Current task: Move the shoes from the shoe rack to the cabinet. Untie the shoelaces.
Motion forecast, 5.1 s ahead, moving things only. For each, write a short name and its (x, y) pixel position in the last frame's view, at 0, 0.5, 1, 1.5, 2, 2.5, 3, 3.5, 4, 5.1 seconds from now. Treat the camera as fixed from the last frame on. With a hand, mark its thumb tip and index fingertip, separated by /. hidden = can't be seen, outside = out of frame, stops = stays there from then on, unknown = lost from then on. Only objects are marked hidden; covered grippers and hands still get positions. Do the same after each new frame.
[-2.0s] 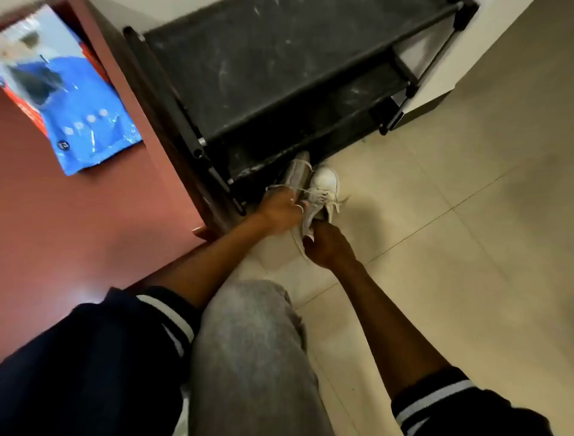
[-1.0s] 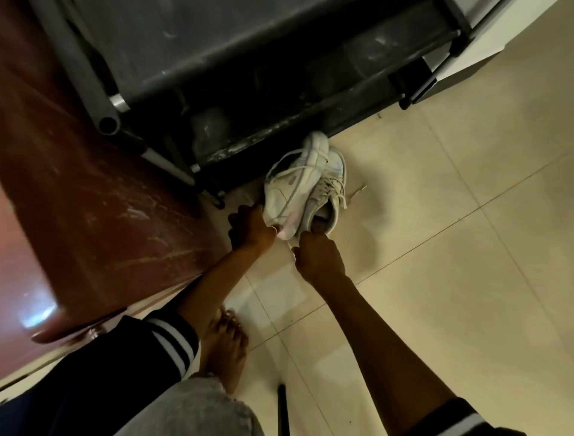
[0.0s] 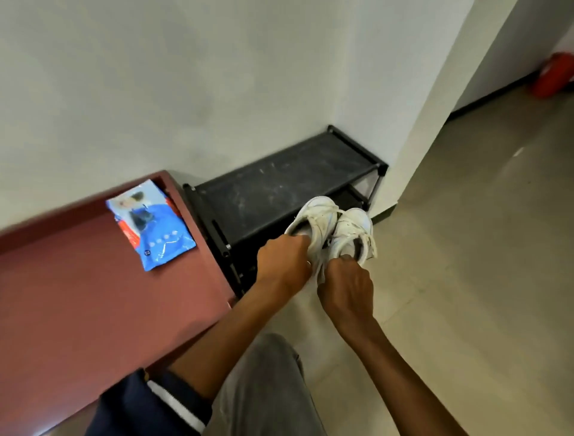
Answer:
white sneaker (left foot): (310, 227) (152, 206) outside (20, 339) (21, 333) outside outside stops
white sneaker (right foot): (349, 240) (222, 220) (25, 328) (59, 319) (62, 325) (58, 354) (31, 367) (44, 360) (53, 352) (31, 367)
left hand: (305, 257)/(302, 248) (115, 293)/(118, 271) outside (1, 404)/outside outside outside outside (18, 400)/outside outside (5, 412)/outside
right hand: (334, 276)/(331, 271) (187, 307)/(186, 309) (27, 400)/(33, 404) (71, 401)/(56, 407) (79, 388)/(64, 382) (57, 434)/(50, 427) (83, 344)/(77, 337) (61, 381)/(74, 368) (69, 377)/(87, 378) (39, 368)/(60, 352)

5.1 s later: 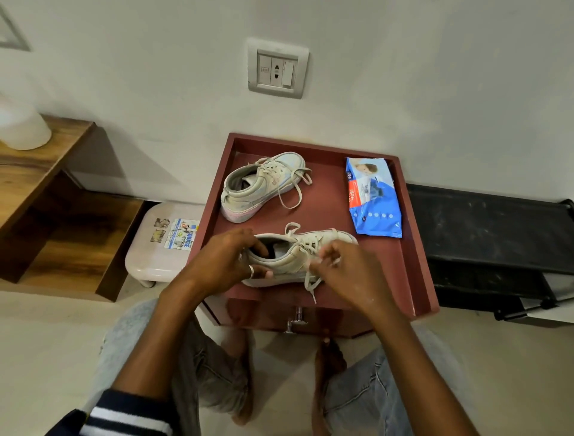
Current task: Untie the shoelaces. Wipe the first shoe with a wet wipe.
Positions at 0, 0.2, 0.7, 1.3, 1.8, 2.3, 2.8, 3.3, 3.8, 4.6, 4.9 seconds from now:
white sneaker (right foot): (297, 257) (299, 257) (298, 257) (298, 255) (309, 238) (308, 237) (308, 236) (307, 237) (307, 238) (299, 232) (284, 228)
light blue wet wipe: hidden hidden hidden hidden hidden hidden hidden (388, 183) (387, 179) (366, 205) (334, 211)
left hand: (269, 275)/(267, 255) (267, 268)/(265, 252) (264, 266)/(263, 256) (274, 260)/(260, 255) (280, 242)/(264, 235) (275, 242)/(265, 234) (277, 240)/(265, 234) (276, 241)/(266, 229) (275, 249)/(271, 236) (282, 207)/(262, 224) (260, 193)/(253, 213)
right hand: (307, 263)/(318, 261) (302, 283)/(314, 285) (307, 183)/(302, 184) (331, 206)/(326, 198) (380, 188)/(377, 183) (370, 201)/(375, 193) (368, 199)/(376, 192) (398, 184)/(387, 184) (384, 180)/(386, 175) (363, 197)/(363, 193) (343, 203)/(336, 194)

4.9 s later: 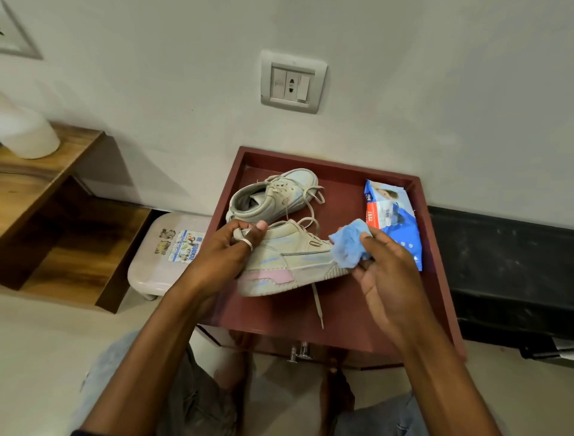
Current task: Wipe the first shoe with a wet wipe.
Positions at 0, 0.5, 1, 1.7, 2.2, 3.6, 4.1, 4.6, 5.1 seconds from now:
white sneaker (right foot): (291, 259) (282, 257) (282, 255) (298, 249) (299, 249) (293, 244) (297, 243) (281, 256) (281, 256)
light blue wet wipe: (349, 244) (275, 219) (289, 228) (258, 236) (254, 238) (254, 243) (269, 240) (286, 228) (291, 227)
left hand: (267, 220)/(259, 239) (259, 220)/(264, 233) (256, 218)/(262, 232) (253, 219)/(261, 233) (253, 221)/(261, 234) (257, 222)/(260, 235) (258, 226)/(262, 237) stops
right hand: (360, 235)/(352, 225) (291, 231)/(278, 209) (294, 241)/(290, 211) (255, 266)/(258, 229) (251, 265)/(254, 228) (265, 254)/(264, 237) (277, 253)/(277, 237) (290, 239)/(288, 232) (297, 234)/(291, 238)

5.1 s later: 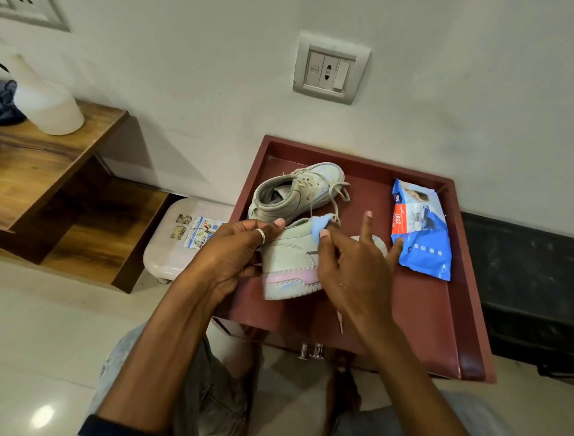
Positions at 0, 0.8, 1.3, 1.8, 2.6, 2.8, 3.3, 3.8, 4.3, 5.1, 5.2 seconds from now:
white sneaker (right foot): (308, 256) (303, 259) (303, 261) (320, 251) (311, 263) (305, 265) (308, 267) (311, 269) (318, 256) (317, 273) (317, 273)
light blue wet wipe: (320, 227) (296, 234) (295, 233) (257, 261) (328, 229) (313, 244) (324, 247) (335, 256) (334, 254) (367, 252) (368, 254)
left hand: (284, 225)/(284, 237) (287, 223)/(287, 236) (284, 223)/(286, 236) (288, 222)/(288, 236) (289, 246)/(293, 244) (288, 250)/(290, 247) (285, 256)/(289, 255) (283, 264)/(281, 263) (305, 271)/(301, 255) (298, 280)/(302, 268) (297, 279)/(300, 269)
right hand: (327, 235)/(318, 237) (320, 252)/(307, 227) (317, 261)/(296, 241) (267, 287)/(259, 273) (339, 258)/(325, 236) (315, 273)/(305, 251) (325, 267)/(318, 256) (327, 280)/(316, 263) (333, 274)/(322, 253) (379, 283)/(366, 269) (375, 284)/(360, 270)

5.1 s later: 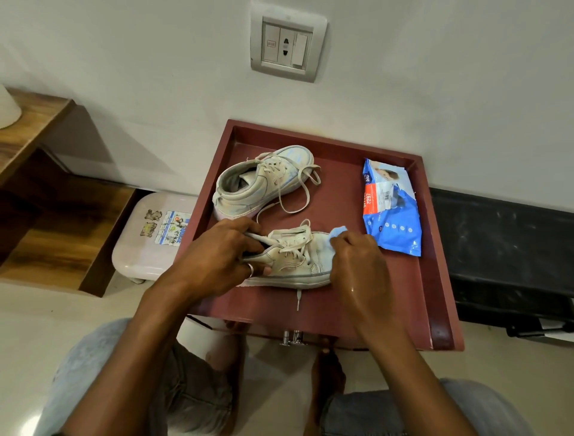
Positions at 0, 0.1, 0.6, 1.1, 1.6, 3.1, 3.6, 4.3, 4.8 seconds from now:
light blue wet wipe: (337, 234) (339, 235) (323, 237) (322, 235) (321, 239) (323, 237) (324, 237) (353, 238) (312, 236)
left hand: (267, 268)/(271, 255) (266, 267)/(269, 257) (267, 268)/(273, 257) (265, 268)/(272, 256) (266, 267)/(270, 257) (271, 267)/(273, 252) (270, 266)/(275, 251) (271, 234)/(260, 244) (271, 226)/(264, 239)
right hand: (351, 264)/(337, 251) (346, 265)/(331, 253) (329, 260)/(314, 255) (328, 260)/(316, 253) (328, 266)/(316, 260) (329, 263)/(318, 261) (332, 262)/(318, 256) (358, 246)/(351, 231) (321, 264)/(306, 242)

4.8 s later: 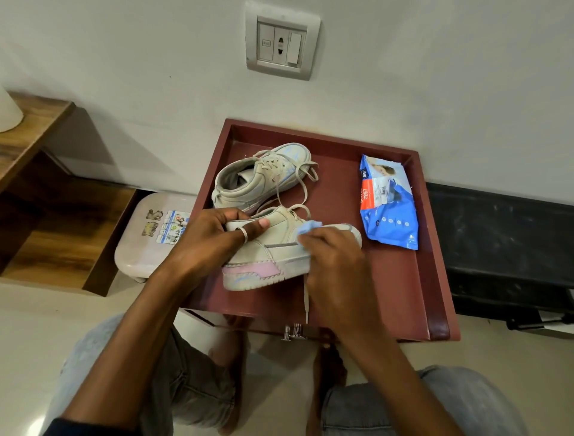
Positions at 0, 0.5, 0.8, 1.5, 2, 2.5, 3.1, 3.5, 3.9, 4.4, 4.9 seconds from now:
white sneaker (right foot): (287, 249) (283, 247) (282, 246) (285, 245) (289, 239) (280, 245) (297, 239) (285, 245) (282, 245) (294, 231) (293, 232)
light blue wet wipe: (309, 230) (284, 238) (299, 230) (273, 235) (260, 242) (274, 233) (255, 229) (300, 225) (288, 223) (261, 253) (285, 247)
left hand: (269, 221)/(262, 234) (263, 217)/(262, 233) (265, 215)/(263, 232) (266, 215)/(261, 234) (267, 217)/(263, 234) (265, 211)/(266, 233) (264, 205)/(263, 232) (263, 210)/(270, 230) (262, 210)/(268, 231) (265, 207)/(251, 238) (266, 206)/(250, 234)
right hand: (318, 258)/(303, 236) (304, 260)/(283, 244) (319, 249)/(298, 241) (284, 253)/(269, 239) (265, 257)/(257, 240) (281, 247)/(273, 234) (259, 258)/(246, 242) (317, 242)/(303, 224) (310, 246)/(291, 228) (292, 275)/(268, 266) (314, 266)/(292, 251)

